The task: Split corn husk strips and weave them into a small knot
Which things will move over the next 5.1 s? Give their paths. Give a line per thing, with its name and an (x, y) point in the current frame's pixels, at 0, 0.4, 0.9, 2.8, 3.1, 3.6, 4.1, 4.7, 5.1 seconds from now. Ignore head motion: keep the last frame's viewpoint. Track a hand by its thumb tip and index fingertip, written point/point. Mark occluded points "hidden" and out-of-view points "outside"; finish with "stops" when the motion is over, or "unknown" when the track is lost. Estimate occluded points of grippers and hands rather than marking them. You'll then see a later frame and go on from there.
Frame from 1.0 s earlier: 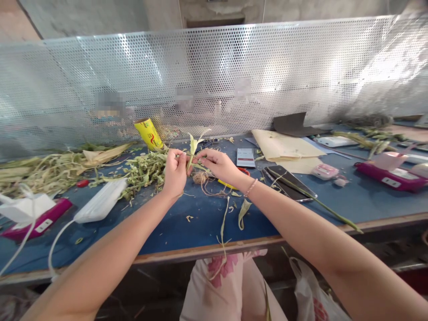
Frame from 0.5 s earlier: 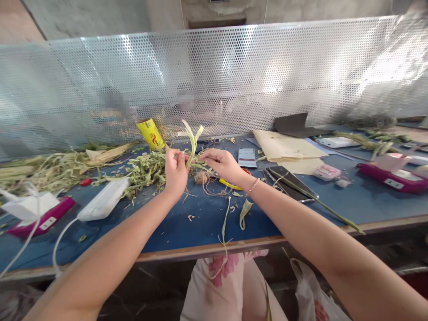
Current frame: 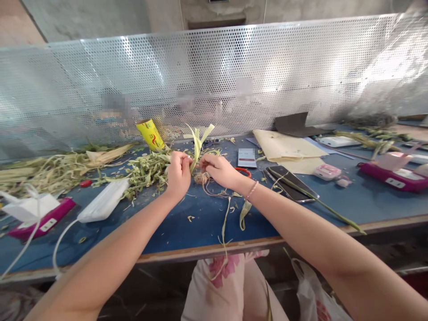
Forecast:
pale green corn husk strip bundle: (197, 152) (198, 153) (198, 153) (198, 160) (203, 162) (209, 153) (205, 158) (199, 152) (199, 155)
left hand: (187, 157)/(187, 159) (193, 158)/(192, 161) (197, 157)/(194, 168) unknown
right hand: (209, 168)/(201, 170) (201, 165)/(203, 170) (202, 166)/(201, 170) (199, 162)/(204, 166) (203, 158)/(210, 162) (206, 157)/(211, 160) (206, 159)/(217, 163) (204, 159)/(205, 163) (201, 162)/(204, 164)

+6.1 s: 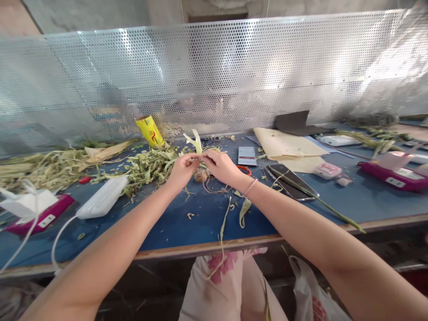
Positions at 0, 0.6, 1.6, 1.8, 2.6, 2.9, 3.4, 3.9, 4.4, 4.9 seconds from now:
right hand: (203, 159)/(200, 162) (211, 153)/(206, 151) (202, 162)/(203, 164) (202, 163)/(202, 164) (204, 162)/(204, 162) (205, 163)/(206, 163) (207, 163)/(207, 164) (205, 161)/(206, 162) (205, 160)/(205, 163) (203, 159)/(197, 160)

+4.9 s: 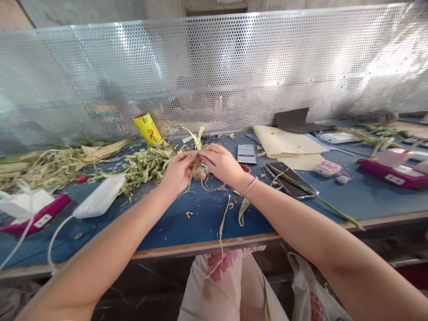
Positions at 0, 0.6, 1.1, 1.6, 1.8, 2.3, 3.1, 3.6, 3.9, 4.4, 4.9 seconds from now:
right hand: (201, 157)/(195, 158) (204, 154)/(200, 155) (204, 156)/(201, 156) (203, 158)/(203, 159) (203, 158)/(204, 158) (204, 158)/(203, 160) (204, 157)/(203, 157) (204, 157)/(205, 161) stops

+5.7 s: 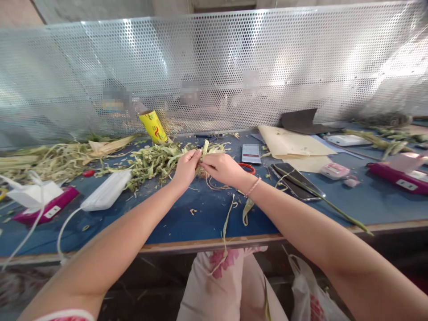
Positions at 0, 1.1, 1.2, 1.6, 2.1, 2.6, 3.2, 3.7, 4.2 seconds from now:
pale green corn husk strip bundle: (203, 153) (202, 155) (202, 155) (204, 160) (196, 147) (194, 148) (186, 144) (177, 148) (179, 147)
scissors with red and yellow handles: (234, 172) (234, 172) (234, 172) (234, 172) (234, 172) (229, 173) (232, 149) (223, 147) (210, 157)
left hand: (202, 150)/(196, 163) (201, 150)/(196, 163) (202, 150)/(197, 162) (207, 154)/(206, 160) (198, 154)/(196, 157) (191, 154)/(190, 154) (183, 151)/(181, 148) stops
right hand: (203, 165)/(208, 172) (202, 169)/(211, 174) (201, 169)/(211, 175) (210, 156)/(213, 163) (229, 157)/(227, 161) (232, 178)/(233, 174) (240, 152)/(236, 147) (222, 156)/(225, 147) (212, 165)/(215, 155)

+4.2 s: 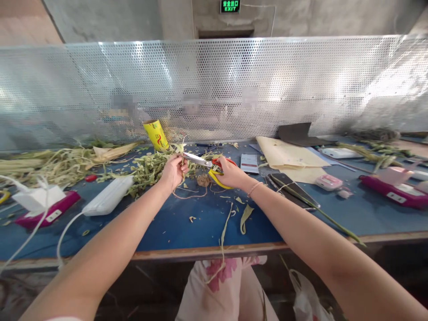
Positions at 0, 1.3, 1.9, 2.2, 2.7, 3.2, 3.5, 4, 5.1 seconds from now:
pale green corn husk strip bundle: (182, 155) (181, 158) (176, 154) (179, 155) (181, 155) (182, 156) (183, 157) (183, 157) (205, 158)
scissors with red and yellow handles: (211, 166) (211, 165) (215, 161) (213, 161) (212, 161) (212, 161) (212, 161) (210, 162) (224, 176)
left hand: (184, 159)/(183, 157) (185, 158)/(182, 159) (182, 158)/(180, 157) (183, 160)/(182, 158) (185, 161)/(182, 159) (186, 162)/(184, 160) (185, 162)/(183, 159) (186, 160)/(185, 158) (208, 174)/(207, 170)
right hand: (213, 173)/(216, 164) (216, 170)/(215, 165) (219, 169)/(222, 159) (217, 170)/(220, 160) (216, 169)/(218, 160) (218, 169)/(218, 159) (217, 169)/(216, 160) (216, 168)/(215, 162) (207, 165)/(208, 164)

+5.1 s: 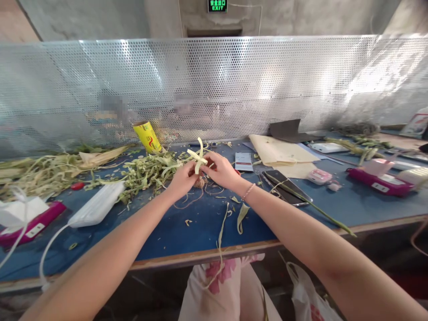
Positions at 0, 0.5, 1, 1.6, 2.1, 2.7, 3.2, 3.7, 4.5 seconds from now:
left hand: (202, 175)/(201, 171) (204, 169)/(201, 167) (201, 168)/(201, 169) (196, 162)/(195, 169) (201, 166)/(196, 173) (208, 175)/(202, 181) (197, 166)/(198, 166) (189, 159)/(191, 157) (204, 171)/(202, 165)
right hand: (202, 166)/(202, 165) (204, 160)/(203, 163) (205, 158)/(205, 157) (201, 171)/(199, 171) (202, 165)/(203, 166) (203, 166)/(206, 169) (203, 162)/(205, 165) (206, 154)/(207, 158) (209, 153)/(209, 155)

